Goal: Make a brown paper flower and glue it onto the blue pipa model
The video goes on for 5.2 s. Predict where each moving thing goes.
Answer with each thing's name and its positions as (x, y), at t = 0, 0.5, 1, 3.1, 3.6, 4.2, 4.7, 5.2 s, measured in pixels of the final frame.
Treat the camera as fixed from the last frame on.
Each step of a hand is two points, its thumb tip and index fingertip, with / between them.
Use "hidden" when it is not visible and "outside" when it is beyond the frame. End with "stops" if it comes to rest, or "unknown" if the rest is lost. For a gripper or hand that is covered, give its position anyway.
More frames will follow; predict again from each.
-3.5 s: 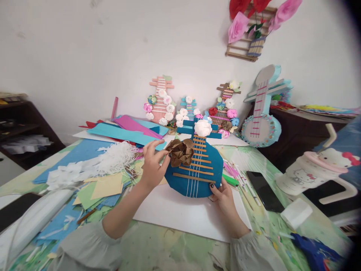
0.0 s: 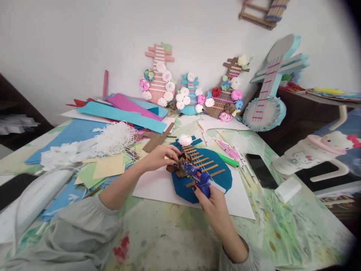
blue paper pipa model: (199, 169) (199, 169) (199, 169) (199, 169) (199, 169) (199, 169) (199, 168) (225, 120)
brown paper flower: (178, 165) (179, 164) (179, 164) (182, 163) (180, 164) (180, 164) (180, 164) (202, 121)
blue hot glue gun: (199, 178) (197, 179) (195, 179) hidden hidden (304, 222) stops
left hand: (177, 162)/(177, 164) (176, 162)/(178, 164) (176, 162)/(177, 162) (176, 166)/(175, 163) (172, 158)/(177, 153) (168, 159)/(168, 161) (166, 162)/(171, 164) (164, 139)/(166, 135)

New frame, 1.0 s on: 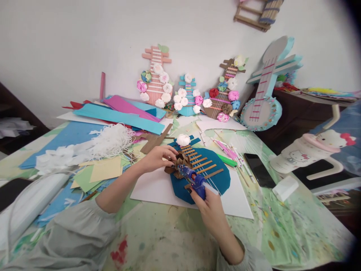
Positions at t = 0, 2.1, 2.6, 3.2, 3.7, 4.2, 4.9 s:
blue paper pipa model: (197, 169) (197, 169) (197, 169) (197, 169) (197, 169) (222, 120) (211, 116)
brown paper flower: (177, 165) (180, 164) (178, 165) (178, 165) (178, 165) (199, 122) (197, 109)
blue hot glue gun: (193, 180) hidden hidden (301, 220) stops
left hand: (174, 163)/(175, 163) (174, 167)/(173, 164) (170, 160)/(175, 154) (166, 160)/(166, 162) (164, 163)/(170, 166) (162, 140)/(164, 136) (171, 152)/(169, 152)

